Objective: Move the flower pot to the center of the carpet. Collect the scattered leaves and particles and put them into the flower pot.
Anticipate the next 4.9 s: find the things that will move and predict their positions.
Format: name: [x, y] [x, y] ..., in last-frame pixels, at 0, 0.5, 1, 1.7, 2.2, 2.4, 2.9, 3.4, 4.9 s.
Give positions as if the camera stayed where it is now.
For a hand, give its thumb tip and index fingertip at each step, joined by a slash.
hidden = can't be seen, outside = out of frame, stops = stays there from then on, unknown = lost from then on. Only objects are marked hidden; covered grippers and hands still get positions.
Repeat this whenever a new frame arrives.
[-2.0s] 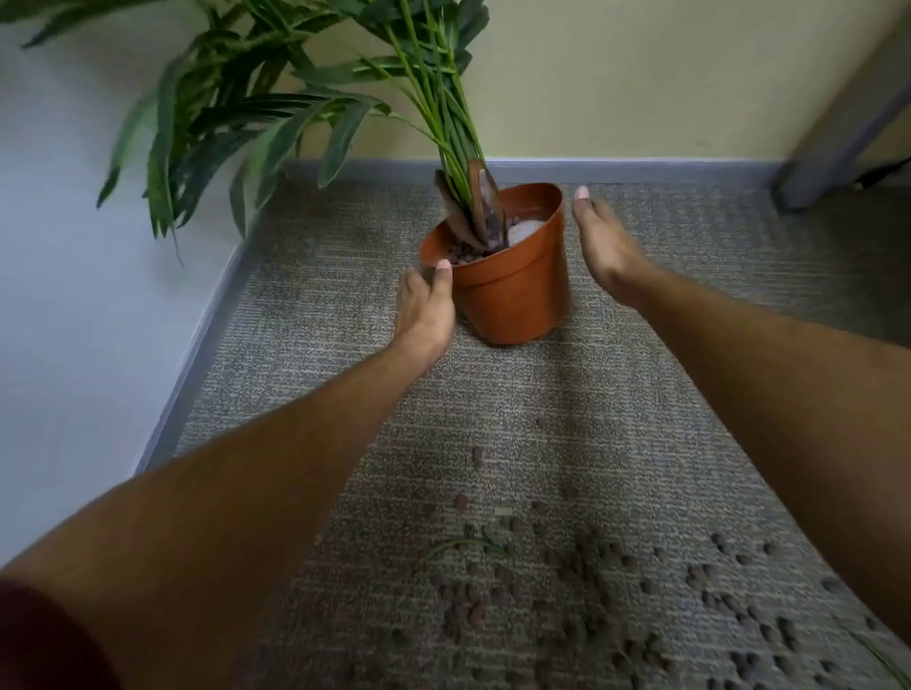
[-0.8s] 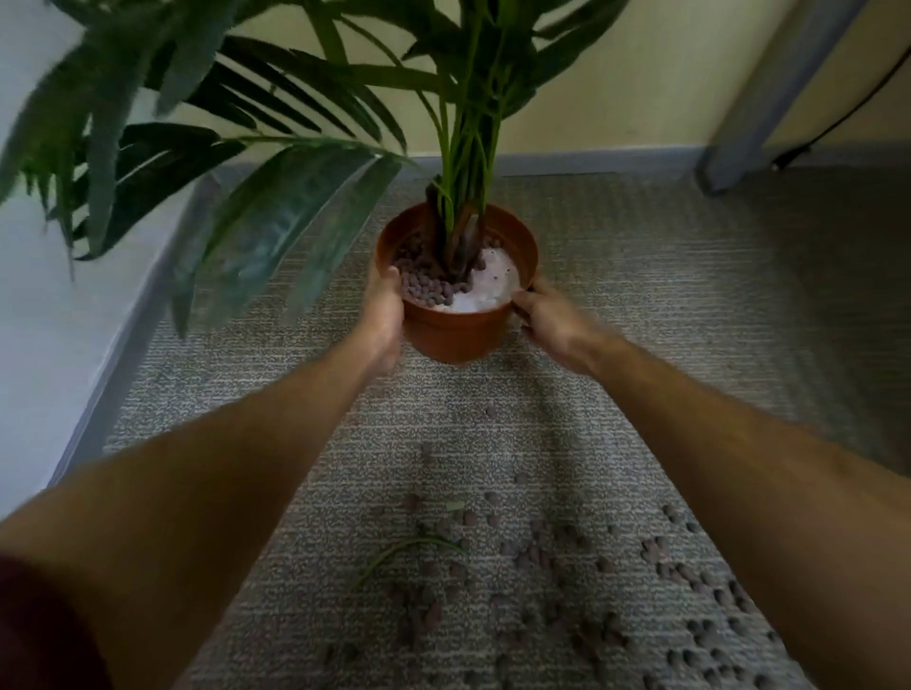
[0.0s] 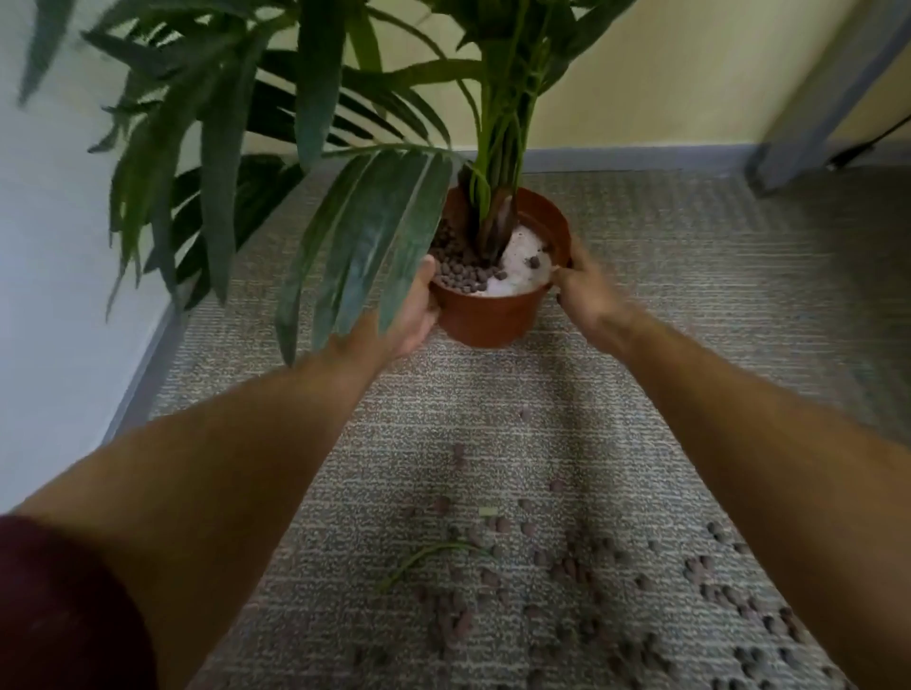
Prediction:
curved light green leaf: [431, 551] [431, 551] [431, 551] [431, 551] [431, 551] [431, 551] [403, 575] hidden [474, 523]
narrow dark green leaf: [889, 656] [889, 656] [889, 656] [889, 656] [889, 656] [859, 664] [744, 591] [644, 578] [558, 468]
bunch of brown clay pebbles: [591, 590] [591, 590] [591, 590] [591, 590] [591, 590] [591, 590] [624, 636] [575, 597] [533, 606]
left hand: [434, 259]/[448, 233] [429, 269]/[420, 246] [546, 488]/[530, 436] [615, 674]/[608, 581] [580, 641]/[579, 564] [565, 608]/[543, 534] [506, 563]/[497, 515] [510, 579]/[491, 497] [479, 486]/[473, 467]
right hand: [545, 269]/[545, 232] [540, 275]/[560, 246] [647, 512]/[660, 452] outside/[884, 679] outside/[878, 671] outside outside/[752, 604] [616, 663]/[654, 557] [564, 481]/[557, 474]

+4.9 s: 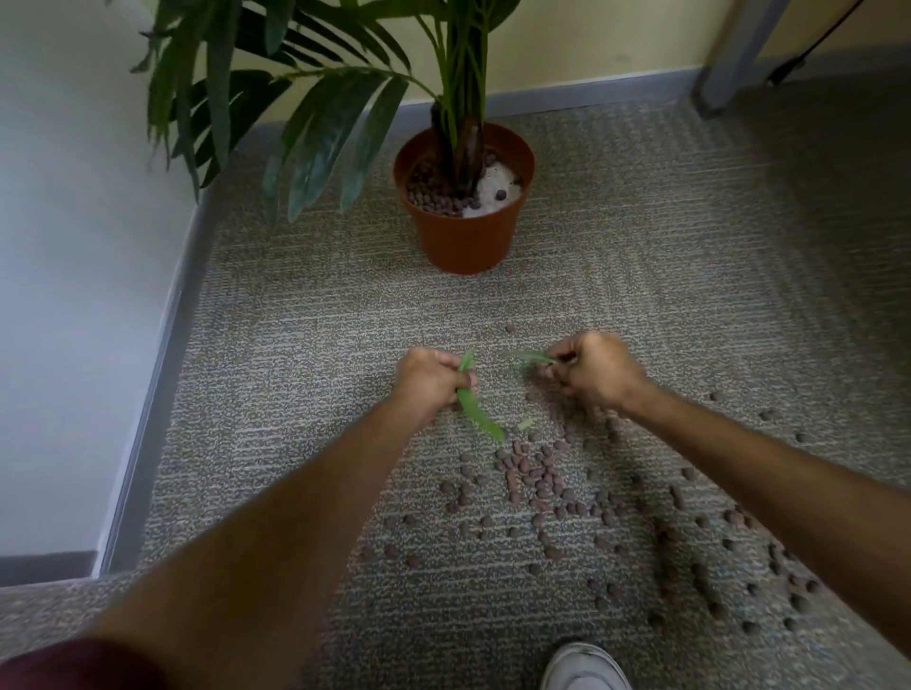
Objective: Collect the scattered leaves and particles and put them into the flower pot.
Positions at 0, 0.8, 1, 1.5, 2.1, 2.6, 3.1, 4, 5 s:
curved light green leaf: [474, 407] [438, 226] [444, 196] [452, 205] stops
narrow dark green leaf: [538, 357] [459, 193] hidden hidden hidden hidden hidden hidden hidden
bunch of brown clay pebbles: [534, 477] [534, 477] [534, 477] [534, 477] [510, 483] [528, 474] [520, 475] [508, 368] [460, 196]
left hand: [475, 378]/[468, 365] [431, 208]/[430, 200] [429, 183]/[433, 176] [429, 194]/[420, 182] [472, 464]/[435, 420] [507, 482]/[469, 427] [516, 485]/[510, 456] [478, 378]/[489, 378] [442, 193]/[449, 185]
right hand: [544, 365]/[538, 361] [481, 194]/[473, 181] [484, 176]/[482, 164] [564, 307]/[583, 283] [505, 464]/[493, 425] [558, 458]/[562, 403] [538, 506]/[522, 467] [532, 350]/[529, 355] [488, 188]/[465, 191]

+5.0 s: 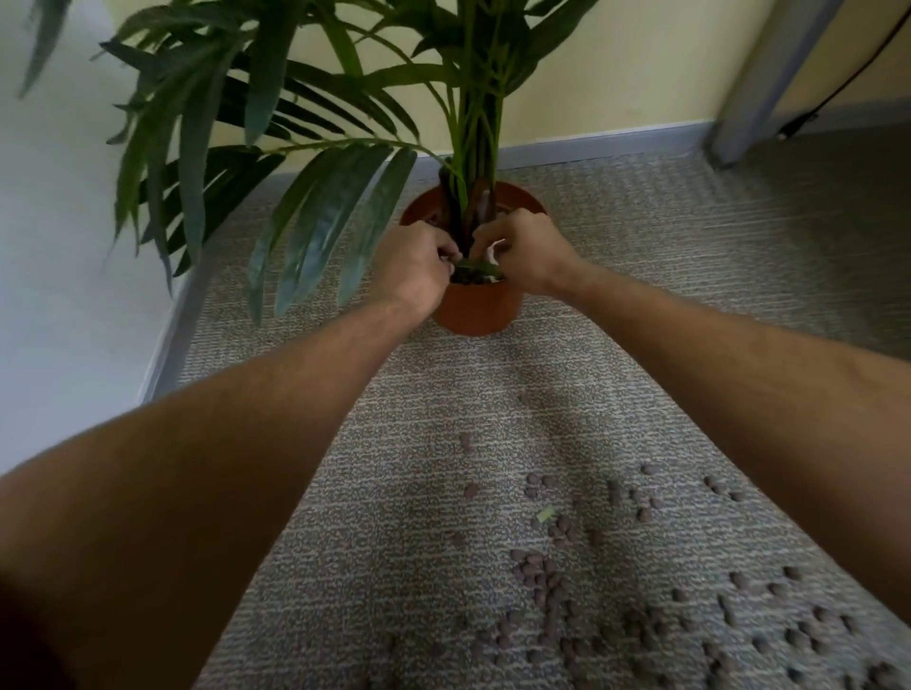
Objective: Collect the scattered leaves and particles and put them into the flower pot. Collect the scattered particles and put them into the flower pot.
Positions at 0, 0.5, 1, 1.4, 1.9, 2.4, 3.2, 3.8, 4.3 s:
bunch of brown clay pebbles: [470, 259] [567, 601] [567, 601] [631, 622] [601, 612] [586, 608] [568, 578] [455, 413] [462, 269]
left hand: [452, 259]/[459, 250] [459, 379]/[460, 353] [572, 604]/[543, 523] [648, 679]/[615, 572] [599, 683]/[547, 547] [594, 620]/[593, 587] [539, 590]/[550, 587] [463, 400]/[471, 395] [446, 279]/[455, 267]
right hand: [502, 254]/[476, 257] [557, 368]/[526, 352] [675, 574]/[680, 515] [652, 687]/[669, 591] [672, 686]/[699, 567] [606, 632]/[585, 595] [585, 585]/[577, 572] [531, 356]/[526, 346] [486, 258]/[474, 249]

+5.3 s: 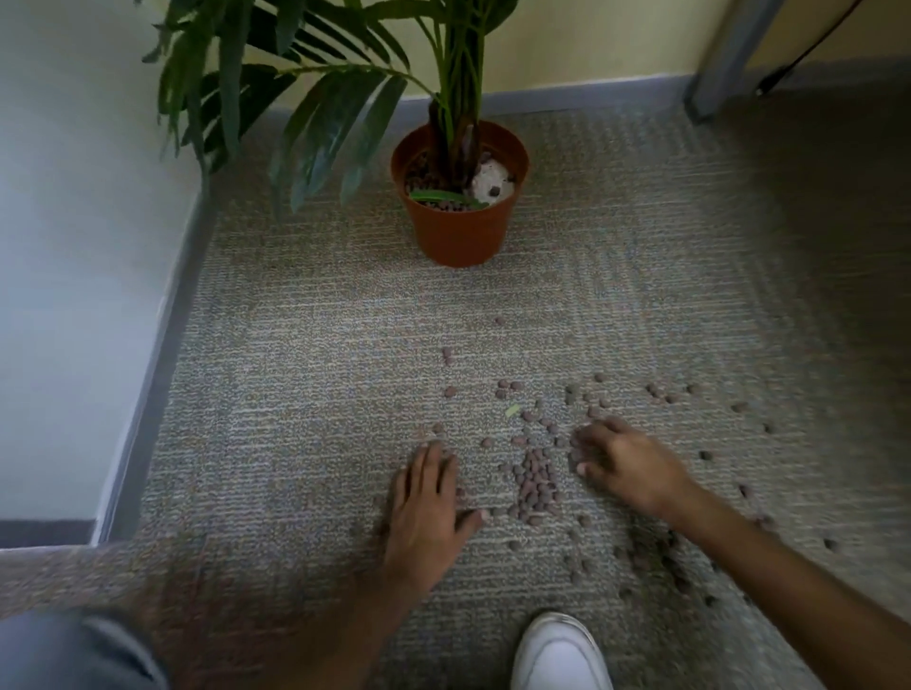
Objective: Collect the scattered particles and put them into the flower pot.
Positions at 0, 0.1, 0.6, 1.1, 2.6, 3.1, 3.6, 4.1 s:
bunch of brown clay pebbles: [535, 484] [535, 484] [526, 483] [522, 470] [416, 199] [457, 183] [518, 475] [518, 475]
left hand: [483, 505]/[451, 450] [501, 524]/[473, 459] [522, 496]/[517, 459] [514, 478]/[515, 465] [410, 163]/[428, 183] [412, 140]/[425, 168] [461, 356]/[441, 334] [582, 552]/[575, 479]
right hand: [576, 467]/[579, 430] [569, 500]/[579, 433] [531, 496]/[517, 439] [525, 466]/[513, 468] [505, 151]/[493, 141] [521, 163]/[502, 160] [675, 370]/[659, 365] [755, 558]/[808, 539]

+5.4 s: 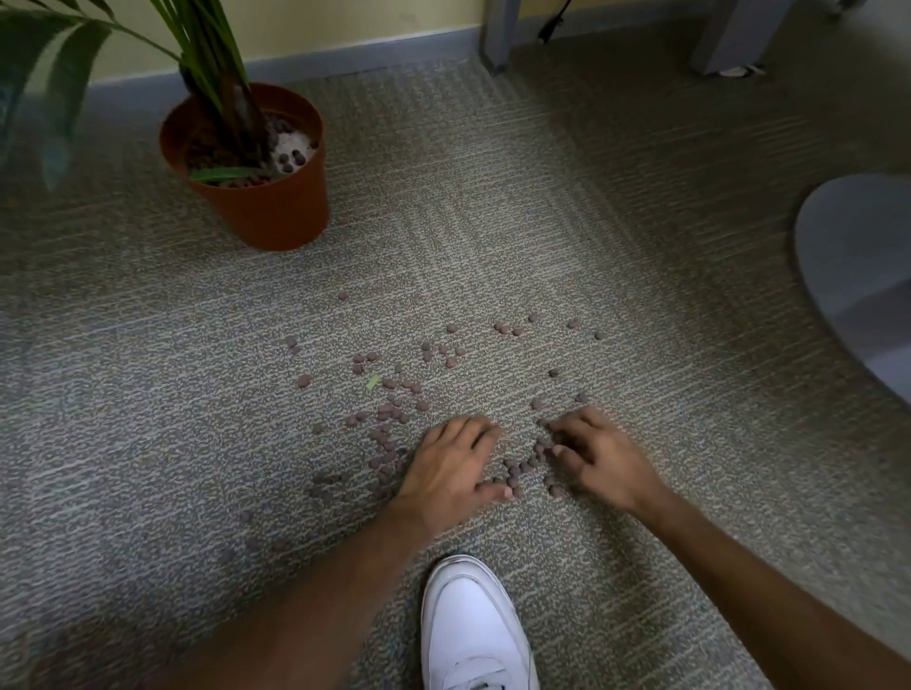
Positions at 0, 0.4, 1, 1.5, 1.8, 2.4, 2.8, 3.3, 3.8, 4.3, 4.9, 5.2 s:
bunch of brown clay pebbles: [527, 464] [533, 463] [481, 453] [461, 431] [442, 410] [355, 412] [294, 337] [254, 158] [264, 162] [264, 162] [395, 442] [378, 458]
left hand: [510, 485]/[497, 420] [451, 472]/[402, 396] [462, 455]/[464, 429] [452, 452]/[458, 426] [427, 419]/[431, 403] [359, 399]/[362, 392] [304, 317]/[306, 309] [234, 157]/[237, 148] [209, 162]/[207, 142] [289, 483]/[237, 478] [373, 483]/[315, 444] [404, 501]/[334, 439]
right hand: [556, 448]/[552, 421] [567, 519]/[581, 434] [487, 461]/[470, 426] [466, 455]/[448, 423] [460, 422]/[433, 400] [427, 386]/[420, 384] [365, 272]/[359, 273] [274, 122]/[248, 114] [373, 194]/[362, 180] [516, 339]/[546, 313] [418, 396]/[425, 334] [396, 477]/[375, 401]

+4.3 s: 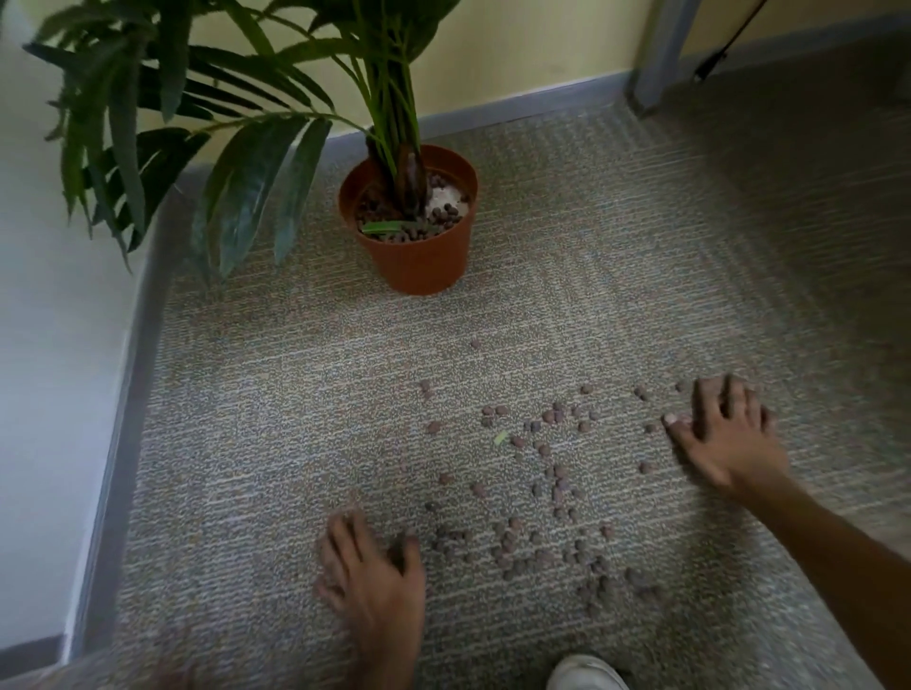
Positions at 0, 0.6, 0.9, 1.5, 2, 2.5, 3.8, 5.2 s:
bunch of brown clay pebbles: [534, 526] [526, 512] [509, 526] [509, 524] [491, 509] [493, 471] [499, 506] [477, 468]
left hand: [416, 534]/[368, 517] [501, 553]/[442, 496] [532, 580]/[460, 494] [503, 568]/[467, 508] [496, 531]/[496, 517] [479, 493]/[480, 481] [369, 209]/[374, 199] [464, 481]/[472, 474]
right hand: [665, 412]/[698, 383] [553, 465]/[560, 395] [525, 552]/[505, 462] [532, 556]/[506, 487] [505, 526]/[491, 509] [514, 463]/[508, 459] [496, 297]/[478, 291] [489, 481]/[477, 462]

